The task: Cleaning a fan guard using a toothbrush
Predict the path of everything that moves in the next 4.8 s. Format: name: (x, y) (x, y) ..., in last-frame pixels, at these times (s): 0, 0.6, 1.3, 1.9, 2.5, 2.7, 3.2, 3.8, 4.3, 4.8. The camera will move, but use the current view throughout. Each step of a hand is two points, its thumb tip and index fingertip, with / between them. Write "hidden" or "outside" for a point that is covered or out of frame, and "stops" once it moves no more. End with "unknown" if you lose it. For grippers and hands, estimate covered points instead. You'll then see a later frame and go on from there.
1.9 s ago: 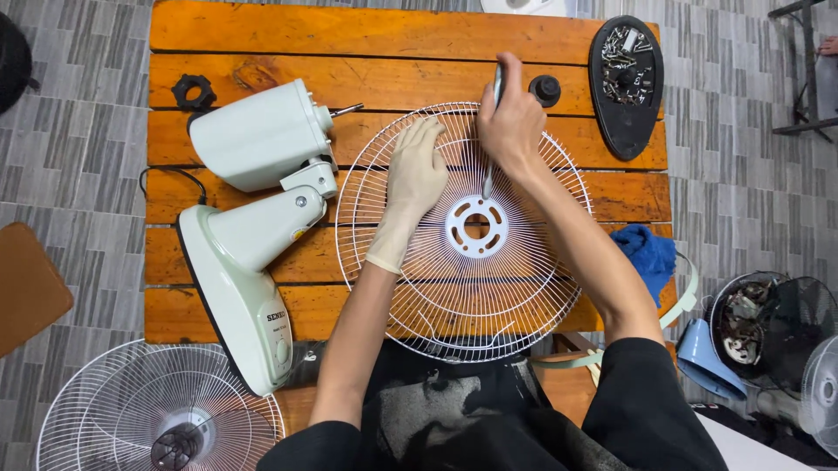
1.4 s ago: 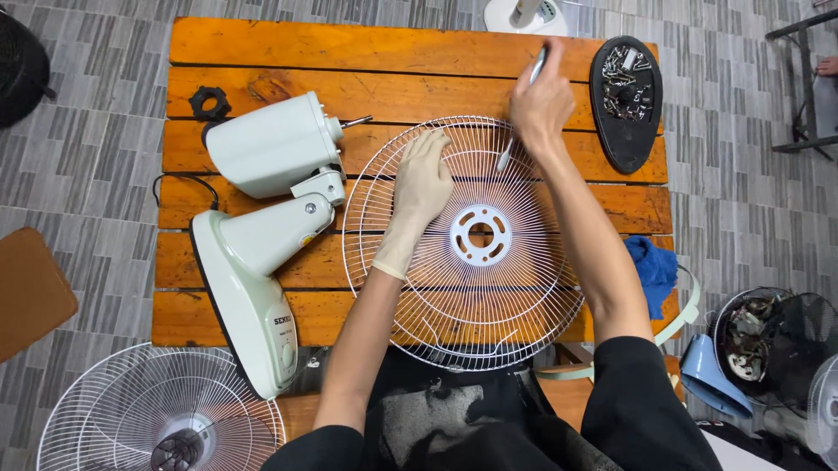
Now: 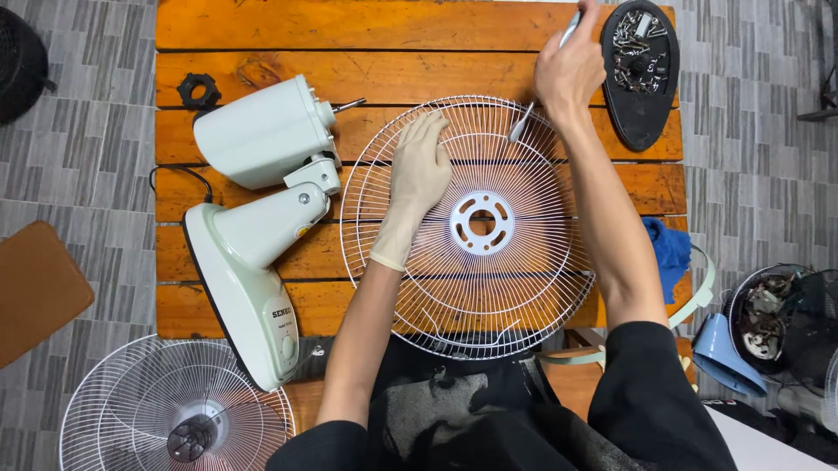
grey and white toothbrush: (545, 76) (546, 78) (550, 85) (548, 93) (550, 94) (549, 99) (555, 94) (538, 123) (521, 133) (545, 113)
right hand: (563, 34)/(578, 10) (563, 35)/(579, 6) (564, 39)/(574, 14) (562, 49)/(571, 26) (568, 49)/(577, 24) (567, 56)/(579, 34) (573, 53)/(583, 27) (550, 78)/(554, 54) (532, 88)/(539, 63) (558, 73)/(566, 45)

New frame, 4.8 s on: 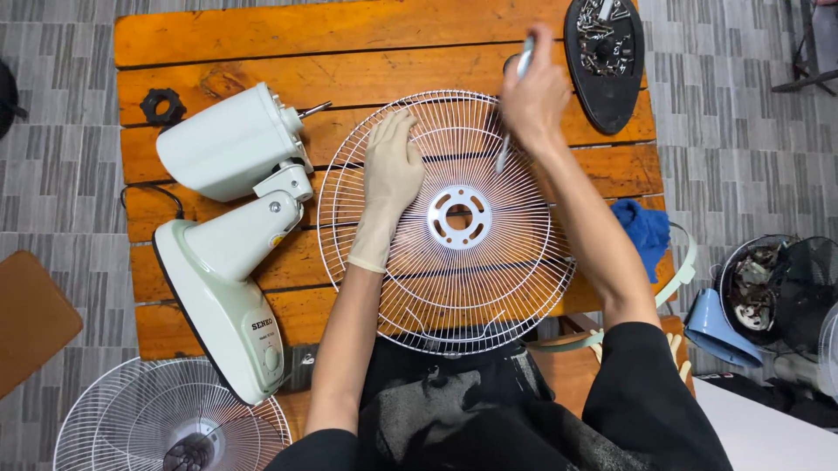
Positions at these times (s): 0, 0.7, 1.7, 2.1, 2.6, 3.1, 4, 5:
grey and white toothbrush: (515, 103) (533, 110) (564, 105) (538, 139) (519, 143) (525, 145) (582, 110) (550, 146)
right hand: (523, 62)/(528, 33) (542, 69)/(559, 52) (591, 71)/(612, 60) (559, 96)/(579, 80) (539, 100)/(559, 83) (552, 104)/(568, 83) (613, 79)/(636, 62) (578, 111)/(596, 91)

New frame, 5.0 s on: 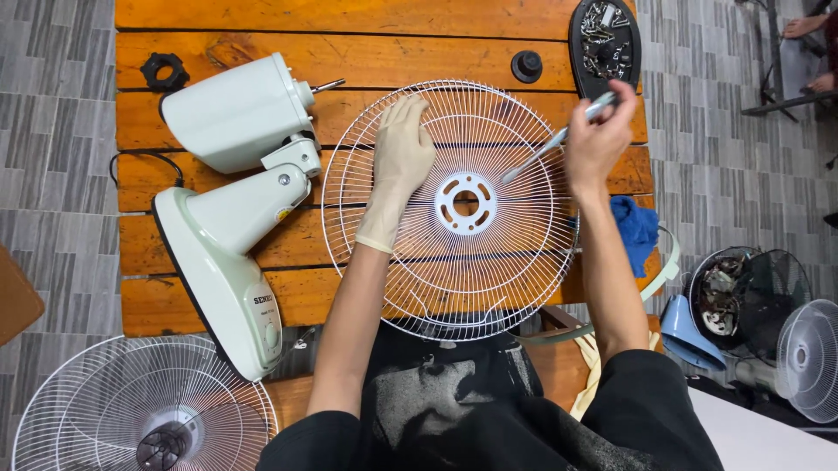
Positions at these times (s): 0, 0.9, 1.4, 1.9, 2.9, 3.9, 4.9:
grey and white toothbrush: (559, 137) (573, 135) (584, 128) (596, 115) (542, 142) (586, 143) (569, 132)
right hand: (588, 105)/(607, 86) (605, 104)/(624, 89) (615, 94)/(634, 82) (631, 83)/(652, 69) (568, 106)/(582, 90) (615, 113)/(632, 99) (592, 95)/(611, 79)

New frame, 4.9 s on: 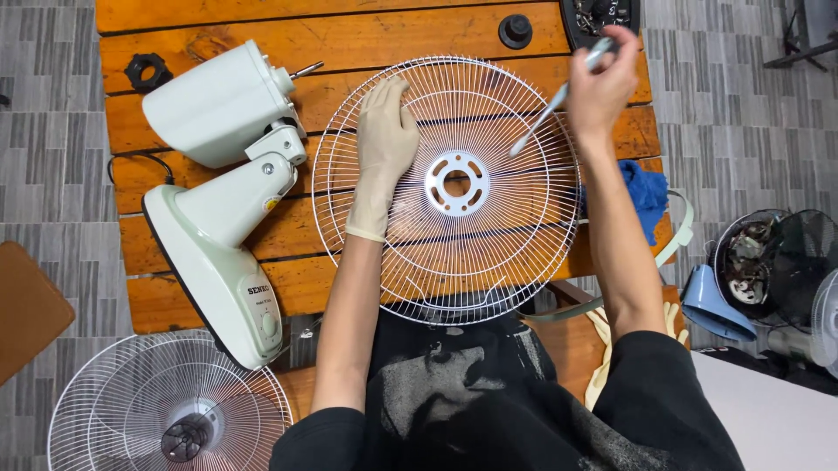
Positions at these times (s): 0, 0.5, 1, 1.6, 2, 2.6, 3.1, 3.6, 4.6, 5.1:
grey and white toothbrush: (560, 97) (550, 108) (534, 137) (551, 129) (567, 130) (589, 120) (581, 127) (600, 136) (596, 132) (614, 134)
right hand: (581, 54)/(600, 33) (574, 68)/(595, 51) (558, 103)/(584, 108) (574, 96)/(600, 86) (601, 108)/(620, 96) (620, 100)/(641, 94) (615, 107)/(631, 98) (630, 106)/(647, 104) (631, 112)/(645, 108) (653, 119)/(668, 116)

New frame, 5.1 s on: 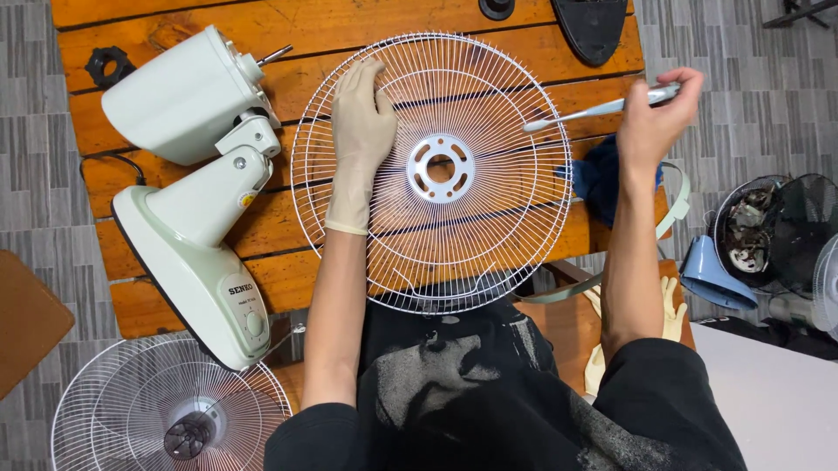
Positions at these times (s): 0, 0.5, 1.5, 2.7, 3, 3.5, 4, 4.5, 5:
grey and white toothbrush: (602, 109) (582, 120) (596, 121) (571, 152) (587, 154) (558, 169) (529, 184) (548, 170) (530, 183)
right hand: (642, 90)/(658, 86) (619, 96)/(631, 89) (635, 94)/(651, 93) (606, 121)/(618, 138) (624, 127)/(635, 144) (591, 150)/(603, 170) (562, 166)/(569, 184) (592, 157)/(595, 179) (563, 169)/(573, 187)

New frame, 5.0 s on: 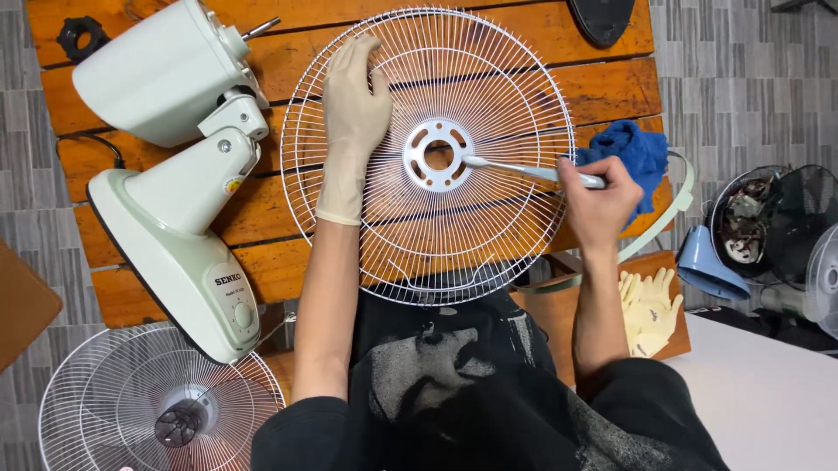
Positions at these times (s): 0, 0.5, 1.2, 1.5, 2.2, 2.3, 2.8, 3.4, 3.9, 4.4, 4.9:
grey and white toothbrush: (534, 171) (565, 180) (547, 178) (586, 188) (576, 195) (593, 203) (563, 196) (544, 194) (526, 212) (563, 228) (579, 235)
left hand: (374, 71)/(379, 40) (373, 73)/(379, 41) (373, 73)/(378, 41) (373, 73)/(378, 41) (373, 72)/(377, 42) (372, 72)/(377, 42) (374, 72)/(378, 41) (373, 72)/(380, 42) (374, 71)/(381, 40) (373, 71)/(380, 40) (377, 101)/(377, 66)
right hand: (569, 157)/(580, 177) (602, 165)/(611, 183) (582, 167)/(592, 184) (621, 178)/(631, 195) (609, 182)/(619, 200) (626, 190)/(633, 207) (598, 187)/(604, 205) (578, 189)/(584, 203) (554, 228)/(552, 235) (586, 238)/(584, 256) (602, 249)/(603, 256)

